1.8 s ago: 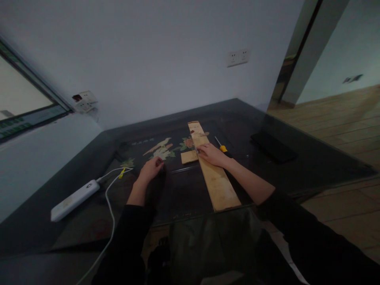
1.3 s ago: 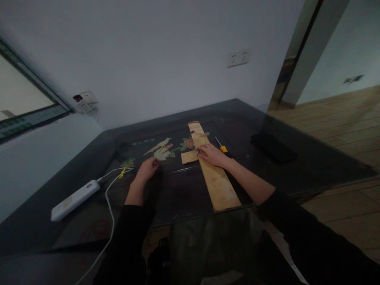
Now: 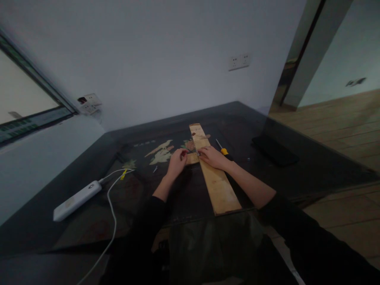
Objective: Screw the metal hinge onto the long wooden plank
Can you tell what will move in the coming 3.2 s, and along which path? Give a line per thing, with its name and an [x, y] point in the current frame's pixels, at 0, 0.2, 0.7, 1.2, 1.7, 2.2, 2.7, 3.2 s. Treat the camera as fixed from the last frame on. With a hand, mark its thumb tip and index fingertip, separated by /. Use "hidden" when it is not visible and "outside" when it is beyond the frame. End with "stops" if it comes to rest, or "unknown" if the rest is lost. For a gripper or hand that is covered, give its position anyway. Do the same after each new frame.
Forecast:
small wooden block: [191, 158] [194, 158] [190, 158] [153, 157] stops
left hand: [185, 154]/[188, 152] [191, 154]/[192, 151] [192, 161]/[190, 152] [165, 159]/[163, 152] [182, 147]/[183, 146] [196, 150]/[196, 149] stops
right hand: [200, 157]/[197, 151] [199, 156]/[197, 152] [199, 157]/[197, 152] [199, 157]/[197, 152] [200, 157]/[198, 151] [200, 156]/[197, 151] [200, 154]/[198, 149] [197, 148]/[198, 147]

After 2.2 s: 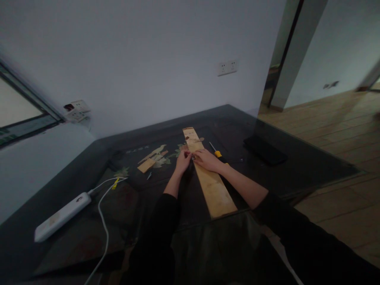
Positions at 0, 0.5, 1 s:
right hand: [194, 161]/[191, 155] [195, 158]/[192, 154] [191, 152]/[192, 151]

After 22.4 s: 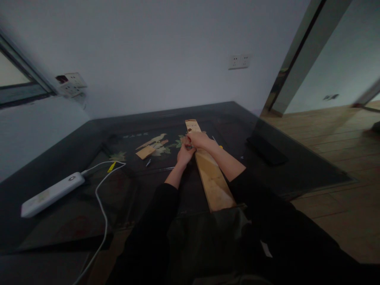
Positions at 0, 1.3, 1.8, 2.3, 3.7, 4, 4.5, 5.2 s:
small metal screw: [148, 163] [148, 163] [171, 150] [196, 136] hidden [193, 146] stops

